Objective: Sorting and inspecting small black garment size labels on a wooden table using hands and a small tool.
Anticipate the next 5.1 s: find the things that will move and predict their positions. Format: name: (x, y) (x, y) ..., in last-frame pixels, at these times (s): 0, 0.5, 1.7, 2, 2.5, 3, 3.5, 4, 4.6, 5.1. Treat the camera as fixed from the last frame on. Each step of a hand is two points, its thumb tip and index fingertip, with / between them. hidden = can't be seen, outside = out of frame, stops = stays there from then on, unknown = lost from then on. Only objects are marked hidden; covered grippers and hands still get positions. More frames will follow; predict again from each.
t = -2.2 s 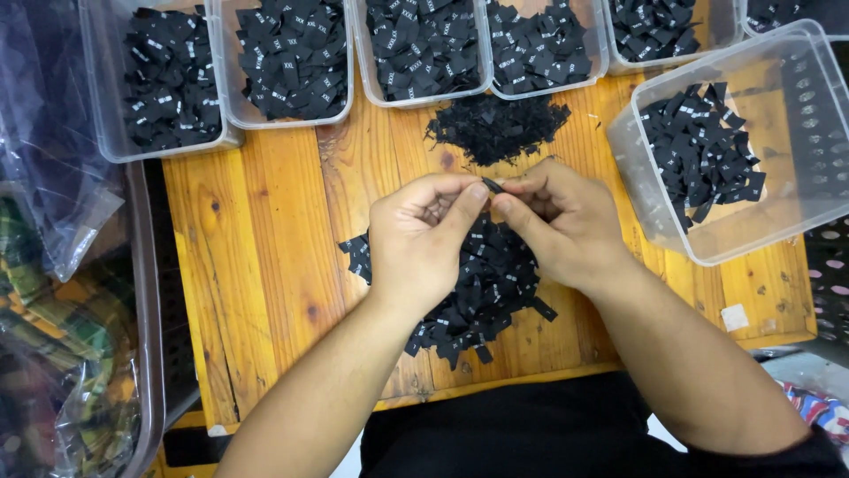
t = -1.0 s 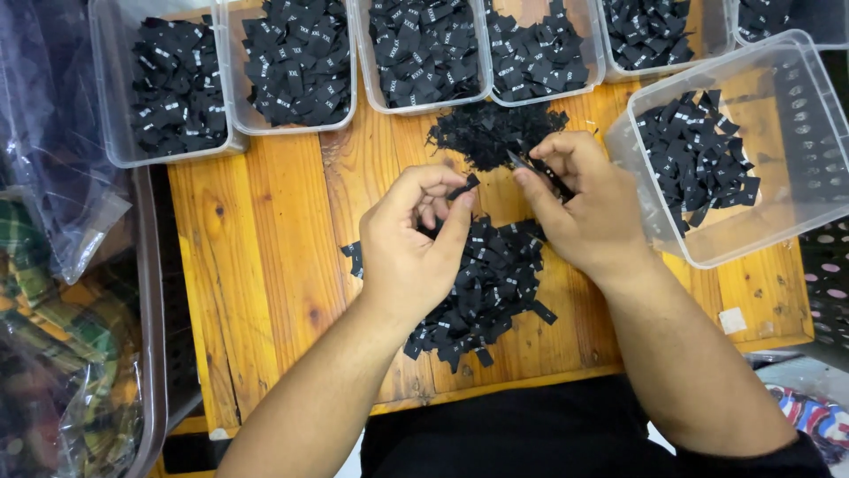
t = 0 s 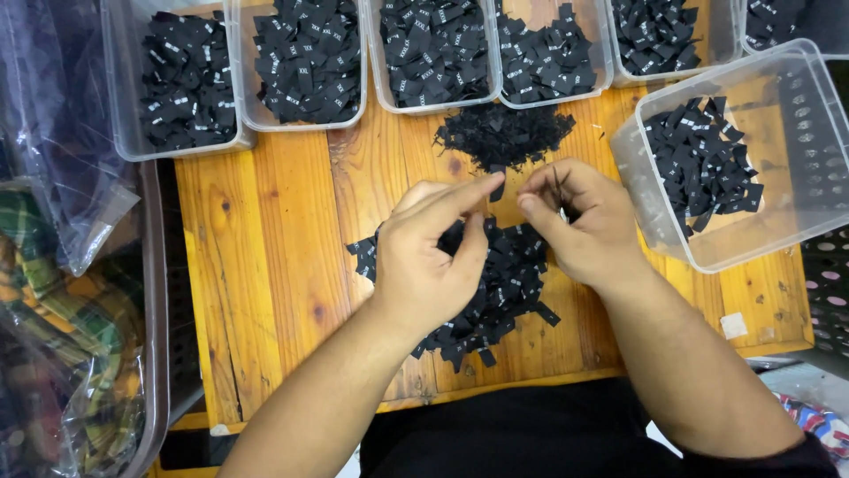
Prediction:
black thread snips: (564, 208) (545, 221) (519, 208) (517, 207) (513, 214) (518, 217) (520, 216) (520, 216) (523, 221) (524, 211)
small black size label: (496, 187) (499, 209) (482, 203) (483, 203) (485, 202) (485, 202) (491, 204) (487, 204) (494, 210) (495, 200)
left hand: (472, 215)/(501, 181) (487, 222)/(508, 177) (476, 205)/(474, 186) (477, 207)/(473, 191) (481, 208)/(475, 193) (483, 207)/(481, 187) (487, 210)/(488, 195) (481, 205)/(485, 197) (489, 214)/(491, 207) (485, 201)/(492, 195)
right hand: (524, 196)/(525, 186) (507, 221)/(506, 212) (514, 220)/(513, 194) (515, 216)/(513, 198) (504, 218)/(505, 202) (505, 218)/(507, 204) (512, 219)/(510, 205) (522, 220)/(519, 205) (515, 222)/(514, 206) (515, 212)/(516, 198)

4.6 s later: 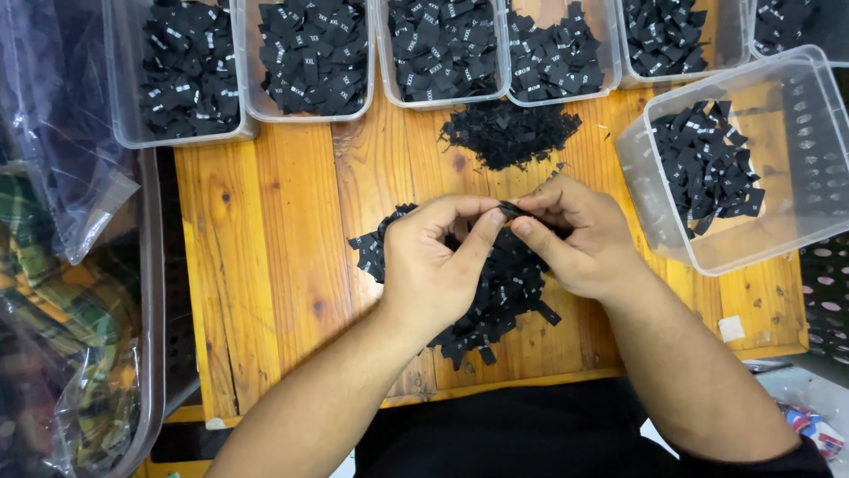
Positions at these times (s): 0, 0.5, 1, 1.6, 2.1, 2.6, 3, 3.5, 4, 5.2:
black thread snips: (531, 219) (531, 209) (529, 196) (535, 203) (536, 203) (547, 180) (559, 177) (527, 198) (560, 188) (814, 168)
small black size label: (504, 207) (505, 198) (506, 186) (505, 191) (506, 190) (499, 183) (491, 187) (456, 176) (425, 167) hidden
left hand: (499, 212)/(501, 204) (495, 198)/(502, 193) (497, 186)/(506, 181) (498, 193)/(505, 185) (498, 192)/(506, 187) (498, 187)/(503, 175) (473, 190)/(493, 171) (439, 175)/(427, 132) (416, 179)/(407, 163) (406, 194)/(426, 187)
right hand: (522, 220)/(521, 204) (522, 210)/(523, 197) (526, 196)/(524, 186) (519, 206)/(522, 191) (518, 203)/(518, 191) (539, 180)/(541, 161) (534, 181)/(573, 109) (527, 210)/(523, 112) (541, 179)/(559, 114) (772, 169)/(773, 160)

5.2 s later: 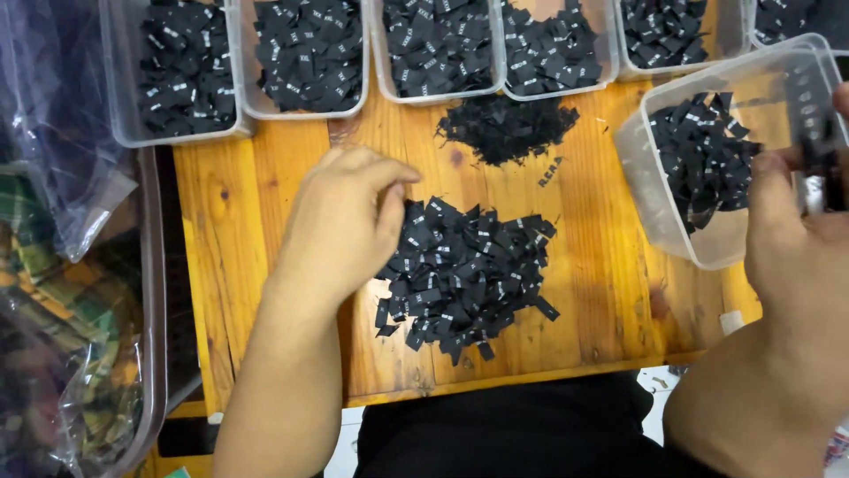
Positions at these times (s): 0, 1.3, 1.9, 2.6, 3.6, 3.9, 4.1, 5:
black thread snips: (815, 157) (556, 216) (566, 198) (560, 214) (584, 205) (543, 212) (533, 220) (532, 236)
left hand: (400, 188)/(421, 180) (429, 201)/(449, 184) (511, 236)/(512, 202) (493, 233)/(484, 180) (508, 234)/(508, 221) (493, 224)/(491, 215) (487, 221)/(492, 213) (496, 232)/(497, 222)
right hand: (772, 159)/(773, 150) (542, 233)/(536, 162) (522, 232)/(530, 147) (516, 232)/(518, 185) (520, 231)/(547, 172) (544, 228)/(535, 205) (532, 231)/(524, 205) (520, 251)/(527, 225)

